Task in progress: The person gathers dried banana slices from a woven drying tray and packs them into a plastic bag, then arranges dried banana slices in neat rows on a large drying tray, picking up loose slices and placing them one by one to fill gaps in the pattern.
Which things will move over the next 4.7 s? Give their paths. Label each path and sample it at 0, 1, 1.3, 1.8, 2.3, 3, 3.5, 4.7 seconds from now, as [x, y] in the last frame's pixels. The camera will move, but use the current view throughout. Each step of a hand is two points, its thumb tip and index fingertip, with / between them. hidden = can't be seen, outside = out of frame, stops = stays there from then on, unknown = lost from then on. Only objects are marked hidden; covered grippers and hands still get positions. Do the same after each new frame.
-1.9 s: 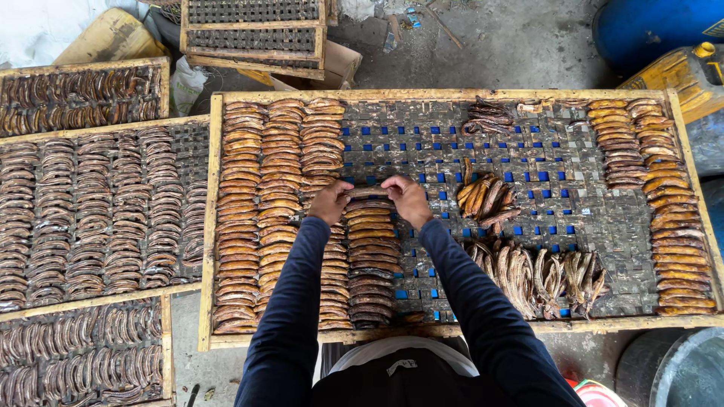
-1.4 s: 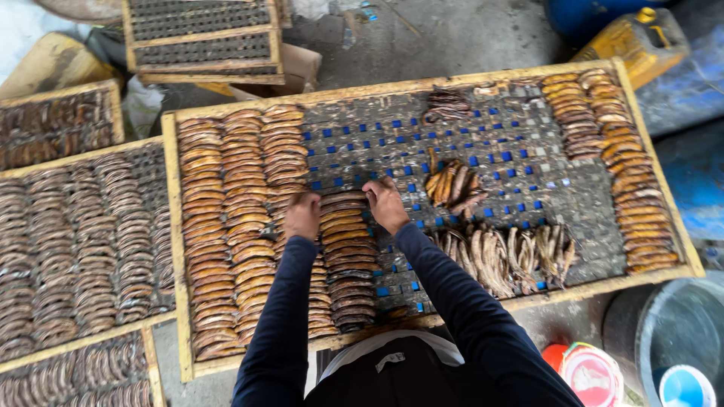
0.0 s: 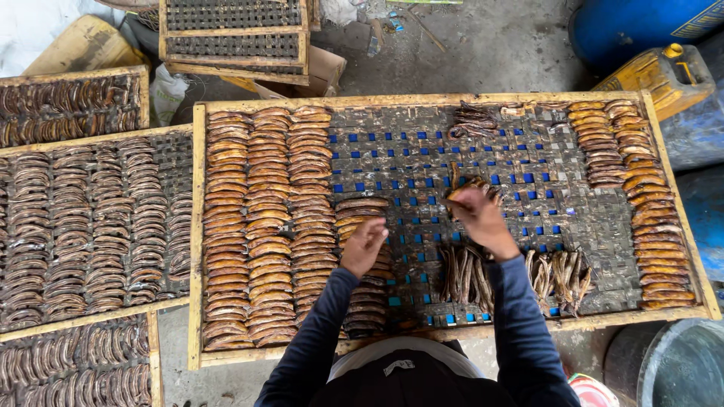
dark brown dried banana slice: [455, 205] [365, 196] stops
brown dried banana slice: hidden hidden hidden hidden hidden [442, 220] [365, 201] [363, 188]
left hand: [384, 230]/[383, 220] [336, 196]/[338, 191] [338, 208]/[337, 205] [369, 222]/[370, 218] [374, 222]/[374, 216] [370, 220]/[372, 213] [350, 196]/[362, 194] [336, 202]/[335, 196]
right hand: [455, 208]/[455, 202] [388, 198]/[385, 191] [484, 193]/[481, 180] [473, 204]/[477, 182] [462, 199]/[466, 191] [441, 223]/[437, 218] [381, 194]/[382, 185] [483, 187]/[479, 179]

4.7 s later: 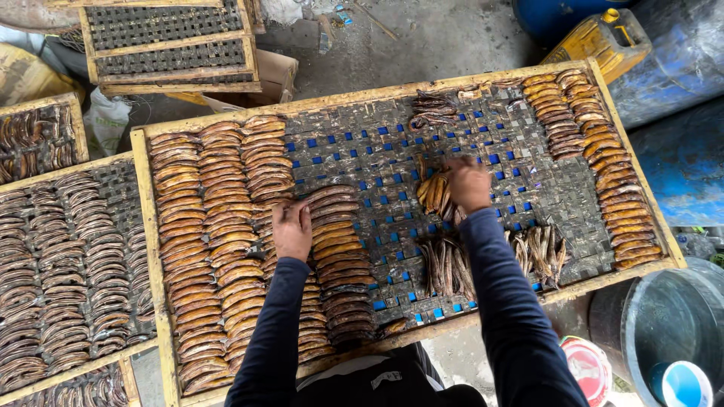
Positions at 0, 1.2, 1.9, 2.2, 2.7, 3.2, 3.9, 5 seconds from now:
thin brown dried banana slice: hidden hidden hidden hidden [314, 226] [341, 256] [323, 214] [323, 180]
left hand: [305, 210]/[303, 204] [305, 188]/[302, 183] [301, 188]/[293, 185] [302, 191]/[294, 186] [299, 215]/[313, 215] [322, 237]/[341, 231] [318, 223]/[321, 214] [290, 205]/[289, 199]
right hand: [450, 173]/[446, 165] [325, 183]/[327, 174] [334, 184]/[334, 179] [339, 184]/[339, 177] [329, 226]/[322, 212] [346, 273]/[348, 250] [326, 202]/[328, 196] [391, 173]/[389, 170]

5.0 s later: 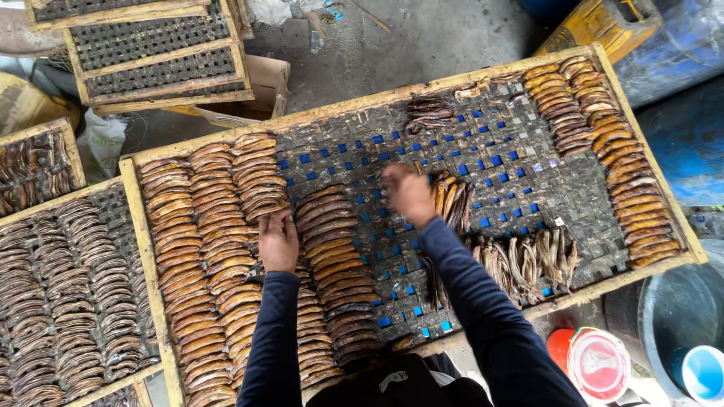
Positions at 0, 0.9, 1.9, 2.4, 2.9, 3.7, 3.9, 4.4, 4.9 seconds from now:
dark curved dried banana slice: hidden [472, 193] [311, 192] [305, 186] [310, 181] [304, 183] stops
left hand: [288, 218]/[287, 212] [288, 201]/[287, 197] [319, 194]/[316, 180] [306, 194]/[301, 184] [306, 195]/[303, 182] [284, 198]/[284, 191] [289, 248]/[288, 243] [292, 299]/[289, 293] [329, 322]/[328, 314]
right hand: [390, 177]/[387, 174] [464, 187]/[474, 181] [331, 197]/[328, 182] [323, 191]/[323, 181] [331, 187]/[329, 176] [346, 171]/[341, 166] [399, 183]/[395, 175] [432, 175]/[439, 154] [437, 175]/[435, 169]

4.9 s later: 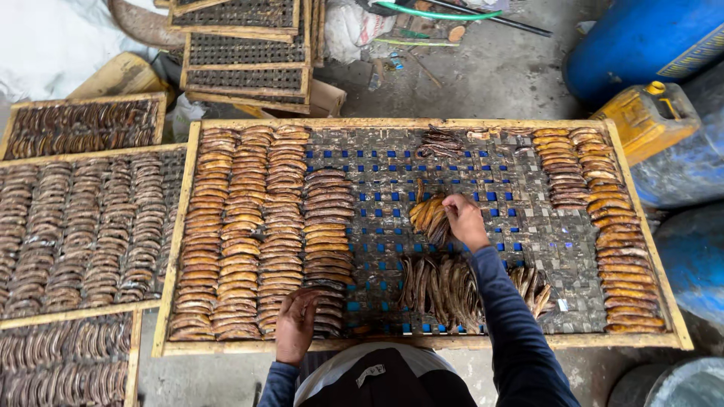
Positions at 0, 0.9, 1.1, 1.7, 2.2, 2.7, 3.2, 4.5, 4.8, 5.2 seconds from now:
golden dried banana slice: hidden [366, 225] [344, 202] [326, 172] stops
curved orange dried banana slice: hidden [384, 264] [384, 264] [384, 264] [384, 264] [376, 265] [320, 179] [326, 165] stops
handful of golden dried banana slices: hidden hidden hidden hidden hidden hidden hidden [431, 229] [426, 223] [378, 215]
left hand: [314, 301]/[315, 294] [351, 224]/[371, 225] [332, 204]/[337, 203] [316, 172]/[312, 171] [300, 221]/[301, 215] [376, 279]/[370, 257] [333, 196]/[334, 191] [298, 257]/[298, 253] [345, 254]/[346, 247] [383, 227]/[381, 215]
right hand: [446, 206]/[446, 200] [378, 216]/[377, 212] [359, 197]/[358, 193] [343, 174]/[344, 171] [391, 250]/[384, 245] [390, 273]/[393, 268] [335, 180]/[329, 177] [440, 219]/[438, 208] [433, 218]/[432, 210] [382, 205]/[377, 200]

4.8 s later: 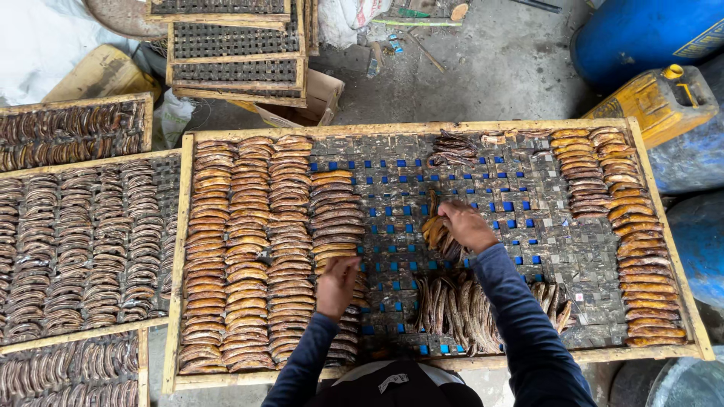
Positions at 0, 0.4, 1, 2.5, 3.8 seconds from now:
handful of golden dried banana slices: [437, 227] [388, 226] [335, 224] [272, 268] [269, 283]
left hand: [355, 267]/[355, 259] [394, 238]/[390, 224] [329, 219]/[338, 215] [278, 279]/[276, 269] [278, 292]/[282, 283]
right hand: [443, 222]/[443, 215] [393, 217]/[388, 211] [353, 210]/[349, 203] [345, 163]/[342, 160] [334, 150]/[335, 145]

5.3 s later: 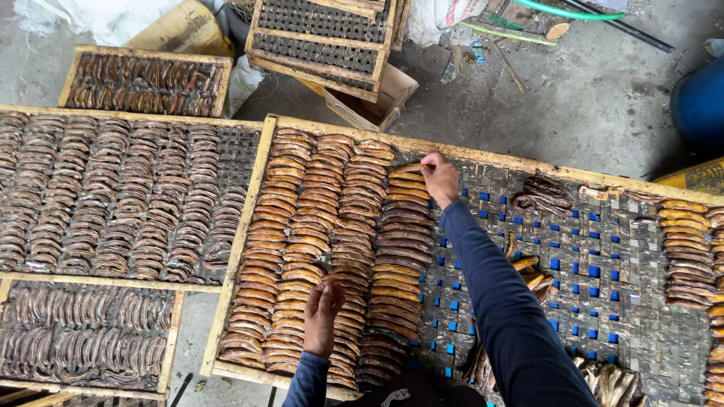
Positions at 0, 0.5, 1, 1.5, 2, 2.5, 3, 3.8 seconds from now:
orange dried banana slice: [525, 263] [525, 263] [525, 263] [525, 263] [502, 268] [466, 210] [404, 160] [411, 160]
left hand: [326, 289]/[333, 281] [334, 292]/[342, 286] [328, 303]/[334, 296] [339, 301]/[345, 297] [366, 307]/[371, 299] [348, 309]/[352, 303] [315, 316]/[321, 308] [322, 318]/[323, 311]
right hand: [419, 161]/[421, 155] [397, 171]/[407, 161] [403, 163]/[395, 155] [510, 209]/[506, 202] [504, 265]/[508, 253] [466, 204]/[460, 191] [414, 146]/[413, 139] [516, 241]/[512, 231]

